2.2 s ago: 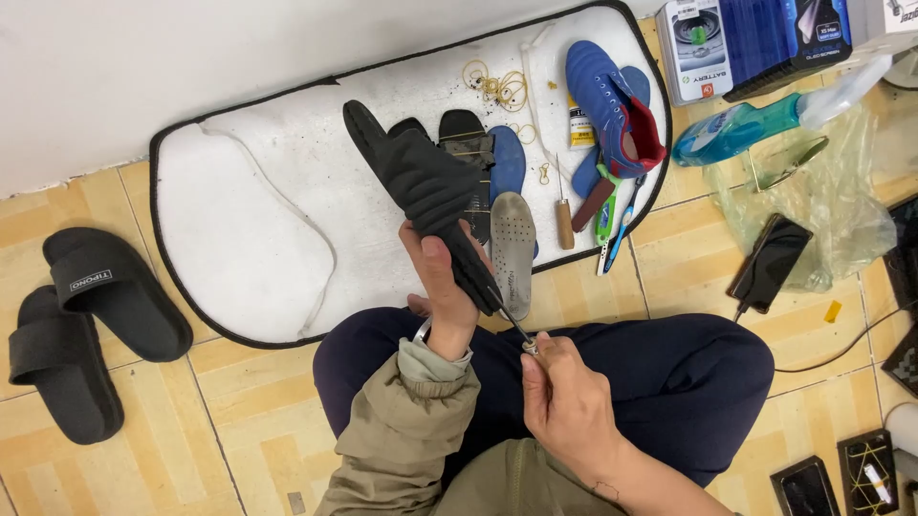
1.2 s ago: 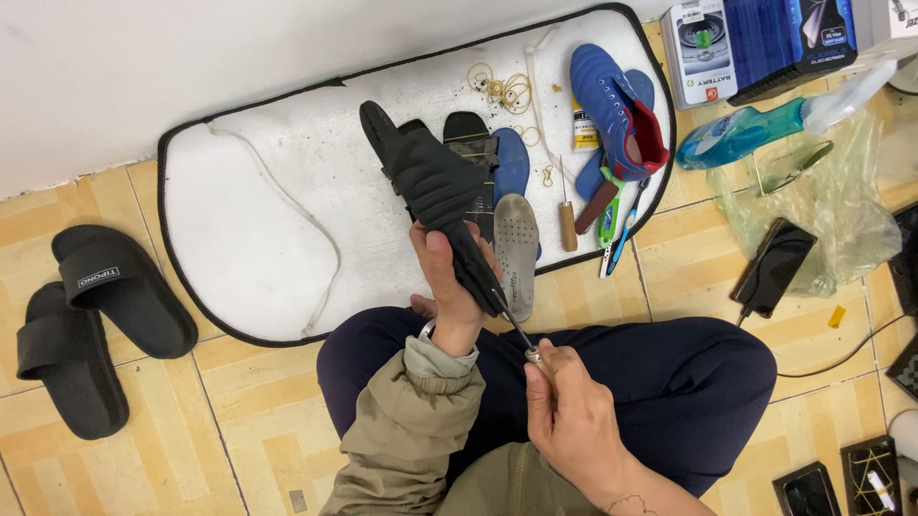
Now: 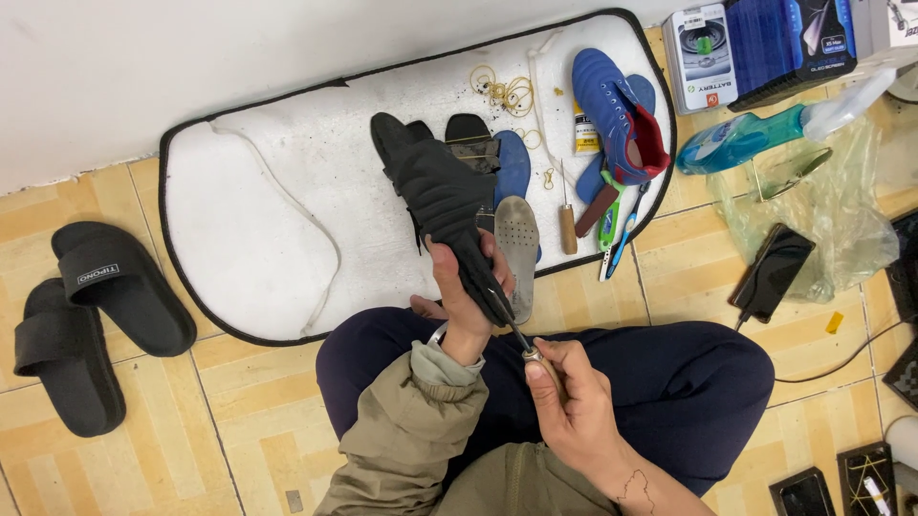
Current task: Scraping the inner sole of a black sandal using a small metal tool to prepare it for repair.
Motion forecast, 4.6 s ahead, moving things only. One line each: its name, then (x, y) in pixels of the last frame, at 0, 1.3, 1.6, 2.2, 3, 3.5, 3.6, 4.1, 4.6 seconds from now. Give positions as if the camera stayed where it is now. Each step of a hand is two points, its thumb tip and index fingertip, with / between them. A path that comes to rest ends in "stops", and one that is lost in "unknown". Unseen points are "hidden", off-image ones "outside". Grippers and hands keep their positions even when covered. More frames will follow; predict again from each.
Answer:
left hand: (439, 252)/(488, 250) (433, 244)/(485, 250) (438, 249)/(494, 258) (445, 240)/(473, 240) (427, 239)/(479, 249) (442, 249)/(491, 252) (440, 249)/(487, 249) (453, 248)/(468, 235) (433, 239)/(455, 238)

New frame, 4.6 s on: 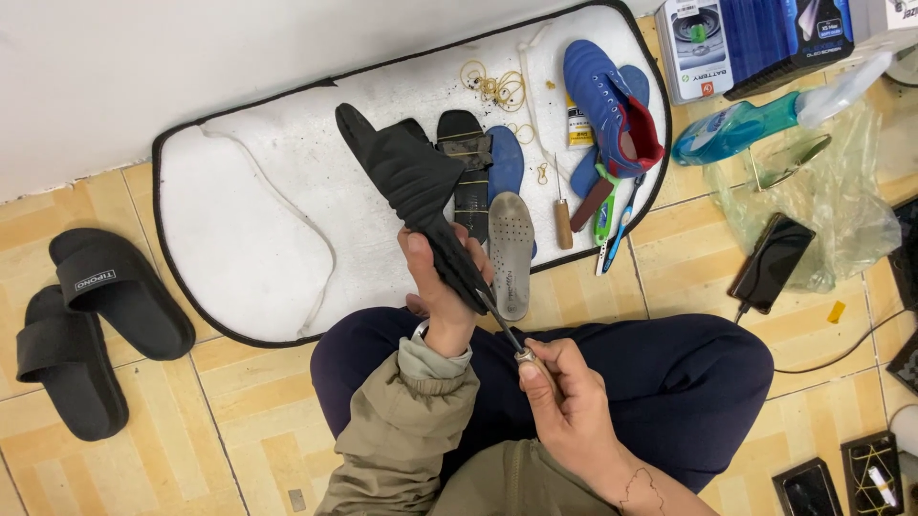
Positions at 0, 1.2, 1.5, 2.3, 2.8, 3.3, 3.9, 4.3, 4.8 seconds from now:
black slide sandal with ribbed strap: (417, 201) (419, 205) (431, 206) (432, 179) (428, 182) (448, 190) (365, 190) (373, 182) (387, 184)
metal file with pale wooden handle: (525, 355) (533, 338) (535, 329) (576, 285) (521, 259) (504, 255) (572, 119) (581, 80) (508, 327)
left hand: (417, 238)/(441, 237) (439, 249)/(418, 232) (446, 248)/(427, 235) (476, 213)/(402, 204) (442, 204)/(401, 207) (441, 203)/(431, 211) (342, 206)/(394, 223) (353, 205)/(394, 219) (380, 215)/(404, 236)
right hand: (528, 373)/(525, 359) (532, 360)/(545, 340) (528, 342)/(543, 324) (580, 294)/(569, 281) (486, 269)/(489, 248) (490, 256)/(489, 247) (551, 125)/(558, 142) (554, 84)/(555, 84) (512, 352)/(523, 318)

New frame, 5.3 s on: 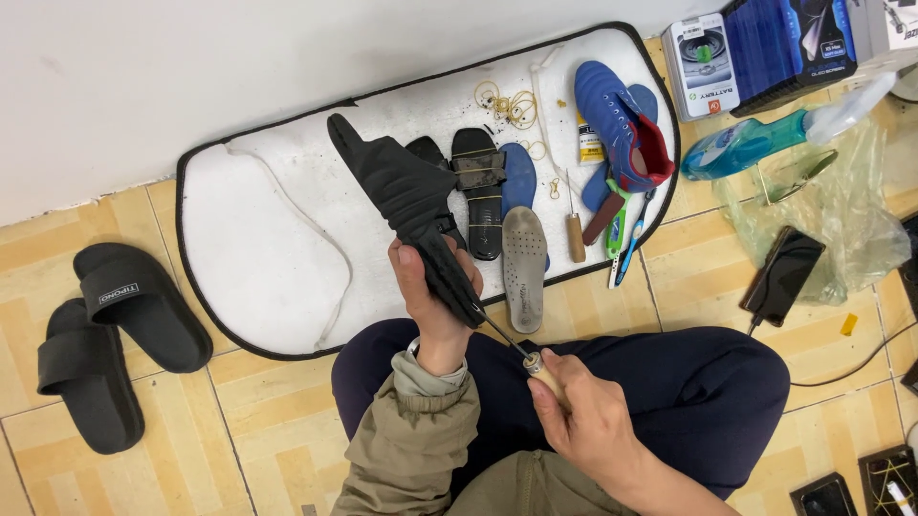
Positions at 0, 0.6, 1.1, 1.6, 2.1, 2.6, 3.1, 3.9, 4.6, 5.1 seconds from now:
black slide sandal with ribbed strap: (410, 211) (424, 228) (435, 230) (429, 234) (411, 238) (438, 242) (419, 239) (398, 238) (420, 241) (435, 236)
left hand: (406, 252)/(429, 247) (421, 270)/(469, 261) (436, 273)/(475, 261) (427, 249)/(471, 250) (413, 261)/(457, 249) (434, 261)/(482, 254) (417, 258)/(464, 252) (394, 253)/(443, 252) (416, 258)/(465, 255) (410, 248)/(466, 275)
right hand: (535, 390)/(549, 355) (536, 393)/(544, 365) (537, 374)/(531, 359) (541, 389)/(537, 365) (540, 398)/(535, 377) (536, 388)/(529, 372) (537, 398)/(531, 378) (526, 395)/(540, 367) (529, 366)/(543, 346) (551, 388)/(553, 357)

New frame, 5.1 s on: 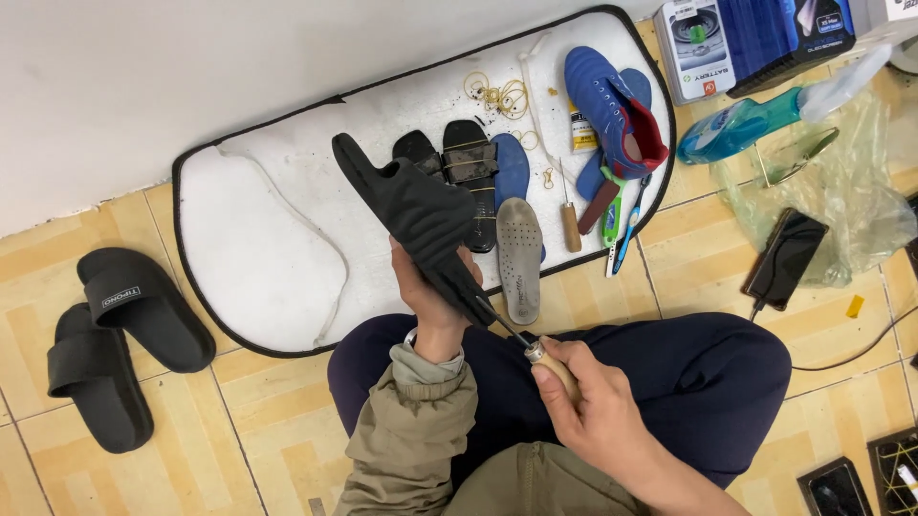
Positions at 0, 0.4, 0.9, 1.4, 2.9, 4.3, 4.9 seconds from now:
black slide sandal with ribbed strap: (422, 229) (395, 227) (396, 226) (394, 224) (403, 219) (404, 217) (420, 217)
left hand: (397, 242)/(454, 268) (391, 243)/(435, 240) (397, 236)/(435, 242) (392, 234)/(435, 239) (400, 234)/(443, 238) (403, 231)/(444, 237) (406, 231)/(457, 242)

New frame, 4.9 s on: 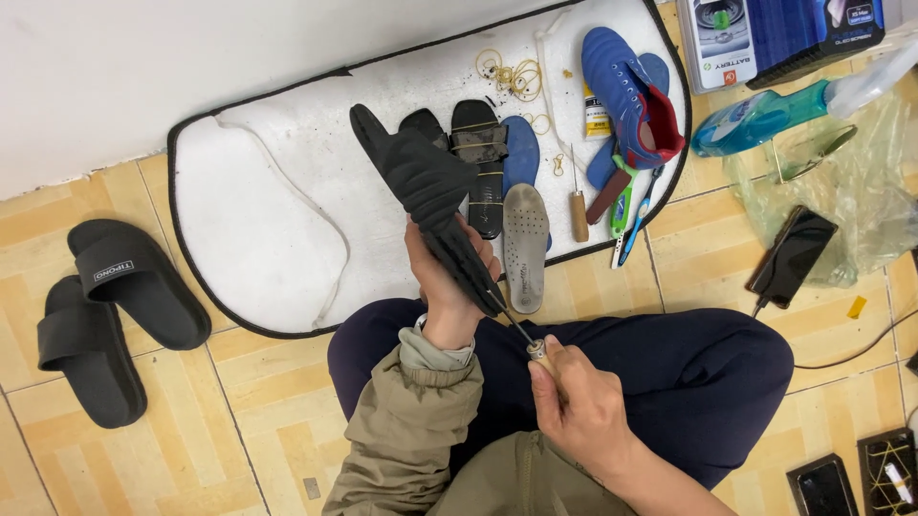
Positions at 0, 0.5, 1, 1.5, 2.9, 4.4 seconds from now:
black slide sandal with ribbed strap: (430, 202) (429, 203) (434, 209) (441, 207) (436, 216) (452, 218)
left hand: (415, 216)/(468, 229) (420, 218)/(463, 230) (418, 226)/(472, 229) (422, 220)/(476, 229) (430, 233)/(478, 234) (444, 239)/(493, 237)

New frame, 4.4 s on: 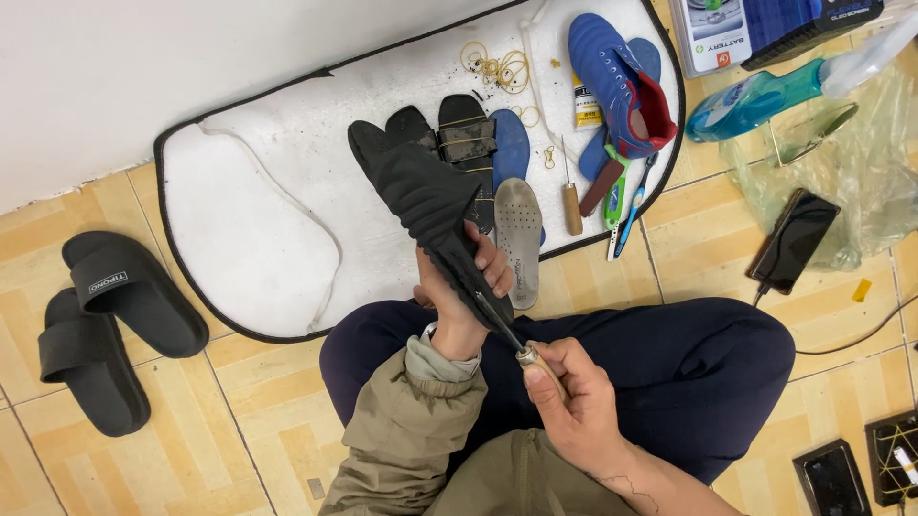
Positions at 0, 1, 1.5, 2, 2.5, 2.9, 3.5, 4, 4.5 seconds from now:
black slide sandal with ribbed strap: (433, 218) (426, 215) (467, 197) (488, 202) (467, 206) (520, 219) (461, 209) (423, 211) (419, 216)
metal file with pale wooden handle: (525, 354) (524, 334) (542, 311) (546, 302) (556, 336) (567, 295) (558, 339) (548, 356) (548, 355)
left hand: (427, 239)/(476, 235) (411, 231)/(467, 234) (443, 185)/(482, 192) (479, 209)/(493, 219) (443, 222)/(482, 237) (490, 204)/(516, 236) (452, 223)/(495, 236) (413, 228)/(462, 230) (408, 232)/(460, 232)
right hand: (531, 373)/(524, 360) (539, 344)/(517, 333) (538, 324)/(551, 299) (548, 307)/(559, 291) (555, 354)/(551, 333) (558, 304)/(580, 282) (553, 352)/(563, 320) (544, 371)/(554, 336) (543, 372)/(552, 336)

